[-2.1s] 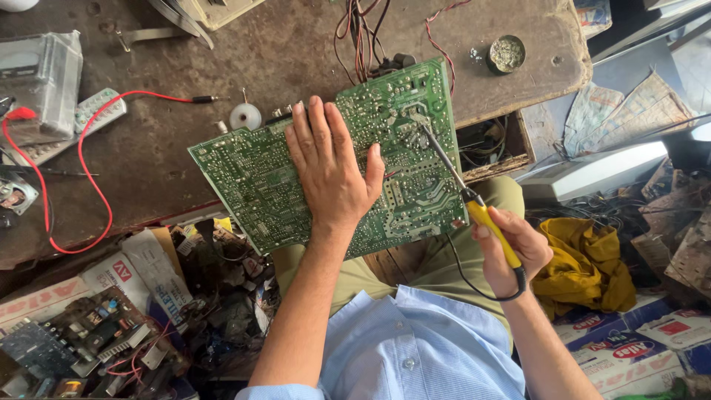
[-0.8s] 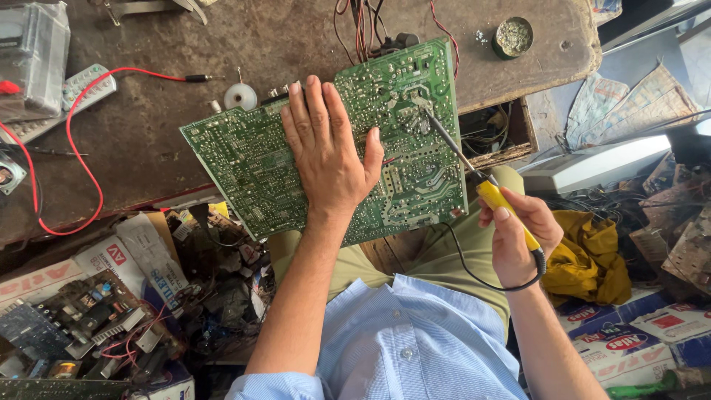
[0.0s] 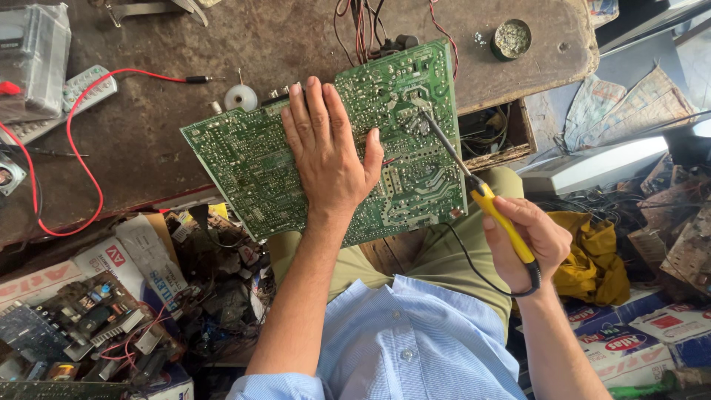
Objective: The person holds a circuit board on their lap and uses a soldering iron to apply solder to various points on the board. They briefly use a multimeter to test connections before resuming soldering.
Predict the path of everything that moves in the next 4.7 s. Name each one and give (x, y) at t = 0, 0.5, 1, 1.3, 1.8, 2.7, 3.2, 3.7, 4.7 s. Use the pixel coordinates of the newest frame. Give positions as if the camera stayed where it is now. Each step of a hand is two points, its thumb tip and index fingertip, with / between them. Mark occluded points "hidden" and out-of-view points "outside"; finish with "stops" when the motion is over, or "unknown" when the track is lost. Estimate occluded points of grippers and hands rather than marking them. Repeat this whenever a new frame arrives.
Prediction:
yellow-handled soldering iron: (482, 194) (479, 193) (458, 202) (479, 196) (497, 186) (553, 85) (575, 102) (580, 91) (570, 91)
right hand: (492, 213)/(501, 200) (488, 215)/(495, 199) (463, 224)/(472, 215) (492, 215)/(501, 202) (517, 203)/(515, 189) (587, 86)/(577, 71) (593, 114)/(594, 103) (595, 98)/(593, 87) (587, 97)/(587, 84)

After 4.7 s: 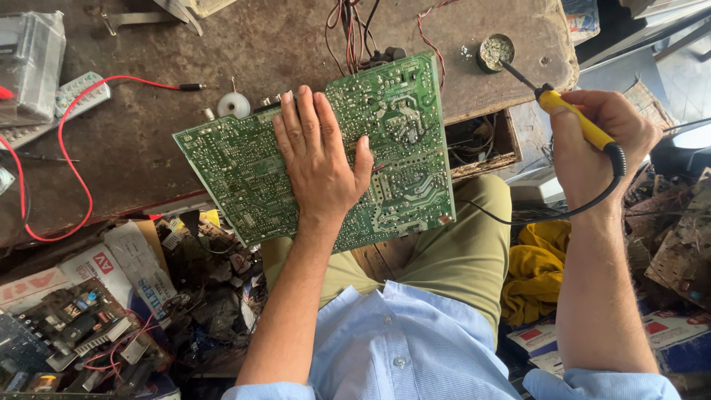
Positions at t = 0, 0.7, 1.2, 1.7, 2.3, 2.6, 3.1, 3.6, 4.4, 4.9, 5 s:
yellow-handled soldering iron: (553, 102) (547, 100) (564, 162) (555, 154) (501, 192) (504, 186) (512, 181) (528, 163) (534, 157) (526, 167) (523, 166)
right hand: (570, 108)/(569, 96) (565, 104)/(568, 97) (580, 175)/(577, 167) (571, 168)/(569, 160) (521, 205)/(521, 196) (523, 198)/(525, 190) (531, 190)/(528, 181) (553, 173)/(549, 166) (560, 165)/(556, 158) (551, 177)/(547, 170) (548, 175)/(543, 167)

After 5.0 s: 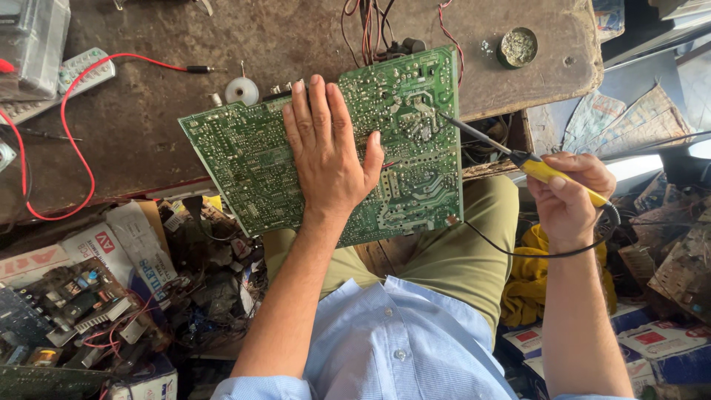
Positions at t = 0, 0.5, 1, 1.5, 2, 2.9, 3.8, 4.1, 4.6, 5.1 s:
yellow-handled soldering iron: (534, 168) (534, 165) (538, 163) (533, 158) (541, 145) (497, 243) (501, 225) (499, 219) (503, 214) (494, 208)
right hand: (559, 179)/(555, 171) (554, 178)/(551, 169) (561, 172)/(556, 165) (557, 167)/(552, 160) (566, 158)/(562, 150) (510, 252)/(514, 241) (509, 234)/(519, 224) (507, 229)/(518, 218) (508, 228)/(521, 217) (501, 222)/(512, 212)

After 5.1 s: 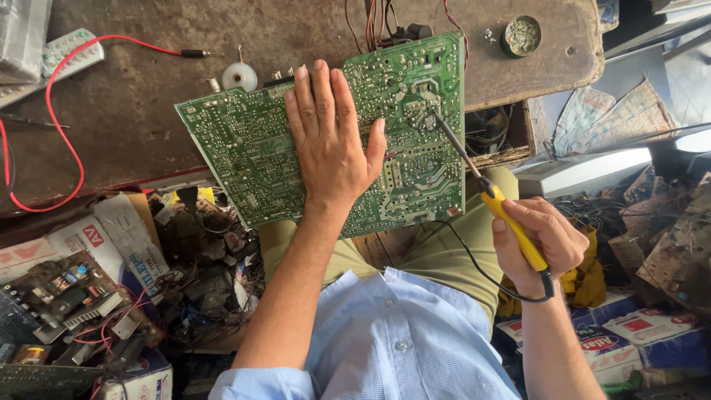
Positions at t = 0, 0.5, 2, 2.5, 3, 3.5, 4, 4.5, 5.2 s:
yellow-handled soldering iron: (494, 199) (493, 198) (492, 194) (490, 203) (500, 201) (500, 191) (509, 185) (529, 165) (517, 176)
right hand: (501, 213)/(512, 203) (500, 212)/(510, 203) (498, 208)/(509, 197) (498, 219)/(510, 206) (508, 213)/(519, 203) (507, 203)/(517, 193) (521, 198)/(527, 190) (543, 180)/(547, 173) (530, 188)/(535, 175)

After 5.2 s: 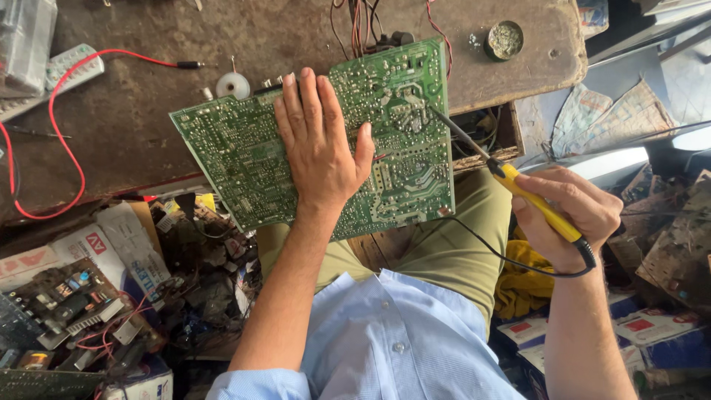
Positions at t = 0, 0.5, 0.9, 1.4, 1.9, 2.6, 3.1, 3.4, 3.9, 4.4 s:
yellow-handled soldering iron: (507, 177) (505, 180) (513, 173) (503, 179) (504, 179) (505, 177) (556, 179) (608, 182) (528, 240) hidden
left hand: (366, 122)/(321, 76) (367, 123)/(320, 77) (365, 123)/(320, 77) (364, 122)/(318, 76) (364, 123)/(319, 78) (364, 124)/(318, 78) (361, 119)/(317, 73) (359, 116)/(313, 69) (335, 221)/(326, 197) (332, 286)/(330, 280)
right hand: (520, 188)/(524, 175) (517, 194)/(522, 183) (528, 184)/(530, 176) (514, 191)/(522, 180) (514, 191)/(521, 181) (516, 191)/(522, 181) (572, 212)/(593, 184) (602, 238)/(637, 202) (522, 245)/(526, 226) (410, 185)/(406, 172)

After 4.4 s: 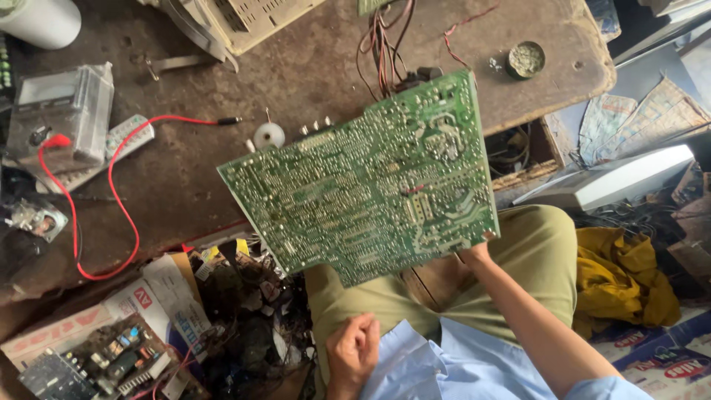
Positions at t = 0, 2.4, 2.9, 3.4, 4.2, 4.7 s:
small white solder wire spool: (269, 137) (269, 137) (269, 137) (269, 137) (288, 141) (266, 126)

